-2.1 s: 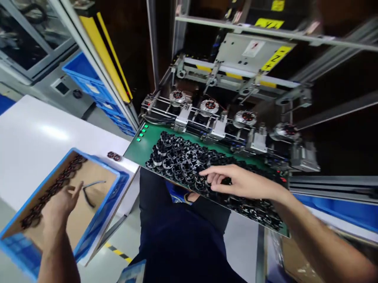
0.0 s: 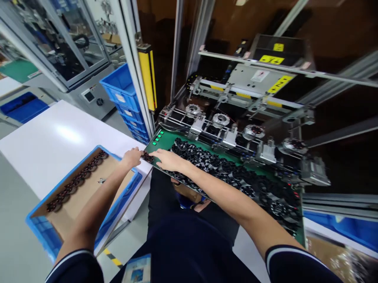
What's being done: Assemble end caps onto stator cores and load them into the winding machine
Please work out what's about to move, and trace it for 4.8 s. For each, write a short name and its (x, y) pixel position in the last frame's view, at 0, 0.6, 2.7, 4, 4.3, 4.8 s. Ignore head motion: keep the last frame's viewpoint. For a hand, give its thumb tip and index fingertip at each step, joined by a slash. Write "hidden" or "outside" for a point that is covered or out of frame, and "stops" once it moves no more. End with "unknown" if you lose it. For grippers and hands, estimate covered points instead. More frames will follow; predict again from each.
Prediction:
copper-wound stator: (255, 130) (264, 128) (159, 159) stops
copper-wound stator: (294, 145) (298, 141) (181, 130) (149, 147) stops
stator core with black caps: hidden hidden hidden (178, 173) (193, 161) (202, 119)
stator core with black caps: hidden hidden hidden hidden (215, 168) (254, 133)
left hand: (142, 161)/(142, 155) (257, 136)/(258, 124) (158, 163)/(157, 162) (186, 182)/(186, 174) (198, 171)/(199, 168) (212, 126)/(204, 114)
right hand: (157, 165)/(151, 157) (308, 153)/(303, 141) (182, 139)/(183, 137) (215, 174)/(216, 171) (210, 176)/(208, 174) (243, 138)/(250, 126)

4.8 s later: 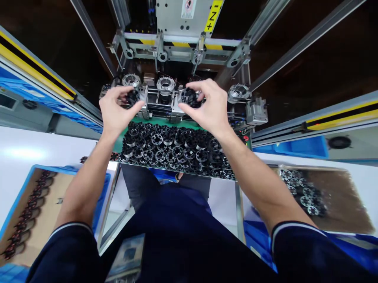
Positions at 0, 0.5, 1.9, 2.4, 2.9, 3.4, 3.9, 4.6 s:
stator core with black caps: (132, 97) (140, 98) (157, 139) (140, 93) (138, 94) (126, 174) (104, 161) (110, 164)
stator core with black caps: (189, 97) (183, 103) (190, 131) (185, 88) (180, 90) (170, 78) (169, 81) (166, 87)
left hand: (145, 104)/(132, 90) (148, 100)/(140, 93) (165, 146)/(167, 127) (144, 94)/(138, 87) (146, 100)/(137, 89) (133, 175)/(125, 169) (108, 163)/(102, 163) (102, 166)/(118, 160)
right hand: (180, 107)/(184, 90) (174, 105)/(181, 98) (189, 145)/(186, 119) (173, 98)/(182, 87) (171, 96)/(179, 85) (161, 85)/(166, 72) (161, 91)/(163, 79) (161, 106)/(166, 81)

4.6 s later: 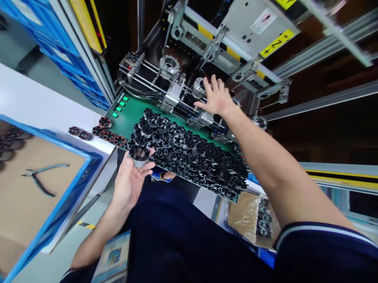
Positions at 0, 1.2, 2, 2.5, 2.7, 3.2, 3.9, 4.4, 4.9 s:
stator core with black caps: (139, 155) (173, 60) (169, 67) (171, 58) stops
stator core with black caps: hidden hidden hidden (166, 144) (174, 139) (216, 112) (237, 115) (290, 165) (275, 161)
stator core with black caps: hidden hidden hidden (190, 142) (189, 142) (271, 126) (276, 137) (326, 181) (317, 176)
left hand: (131, 155)/(140, 150) (95, 151)/(105, 154) (88, 155)/(99, 157) (173, 150)/(174, 145) (177, 146)/(179, 144) (224, 122)/(220, 103) (246, 122)/(232, 108) (327, 181)/(267, 149) (307, 176)/(277, 151)
right hand: (190, 104)/(204, 80) (170, 69)/(170, 55) (163, 78)/(171, 57) (184, 145)/(185, 133) (183, 148)/(183, 137) (257, 128)/(269, 118) (283, 137)/(267, 131) (364, 198)/(315, 175) (338, 189)/(309, 157)

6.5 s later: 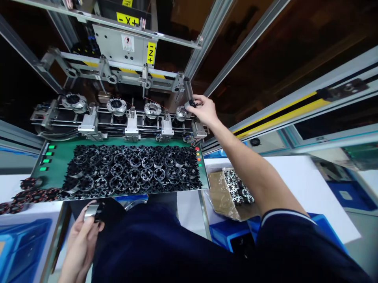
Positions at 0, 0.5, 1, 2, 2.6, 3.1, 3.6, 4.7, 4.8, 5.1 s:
stator core with black caps: hidden (101, 217) (107, 219) (149, 105) (153, 108) stops
stator core with black caps: (191, 105) (185, 109) (181, 111) hidden hidden (185, 109) stops
right hand: (183, 108)/(189, 97) (185, 116)/(181, 107) (174, 122)/(174, 106) (149, 114)/(147, 102) (150, 114)/(151, 104) (156, 122)/(154, 107) (151, 123)/(152, 106) (197, 170)/(200, 164) stops

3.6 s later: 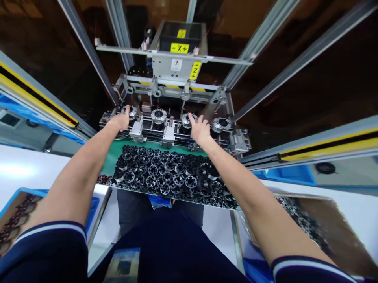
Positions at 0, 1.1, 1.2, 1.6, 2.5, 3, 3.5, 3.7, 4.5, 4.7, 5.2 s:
steel stator core: hidden hidden hidden hidden hidden hidden hidden (353, 227) outside outside outside
steel stator core: hidden hidden hidden hidden hidden hidden hidden (343, 222) outside outside outside
right hand: (186, 130)/(190, 114) (233, 186)/(237, 180) (233, 186)/(237, 180) (232, 187)/(236, 181) outside outside outside outside outside outside outside

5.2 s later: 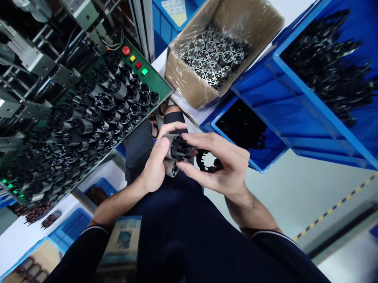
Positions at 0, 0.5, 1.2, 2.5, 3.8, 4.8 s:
steel stator core: (173, 146) (169, 151) (161, 144) (151, 144) (154, 140) (160, 161)
steel stator core: (171, 167) (168, 170) (167, 163) (157, 163) (159, 157) (165, 179)
black plastic end cap: (183, 147) (180, 154) (162, 141) (158, 143) (156, 137) hidden
black plastic end cap: (209, 160) (205, 163) (192, 154) (169, 161) (162, 153) hidden
left hand: (166, 134)/(182, 130) (166, 146)/(184, 139) (156, 135)/(165, 136) (135, 138)/(159, 136) (144, 129)/(158, 135) (156, 150)/(166, 156)
right hand: (176, 165)/(181, 140) (174, 171)/(178, 146) (184, 160)/(182, 148) (165, 174)/(169, 153) (164, 163)/(161, 155) (185, 157)/(182, 152)

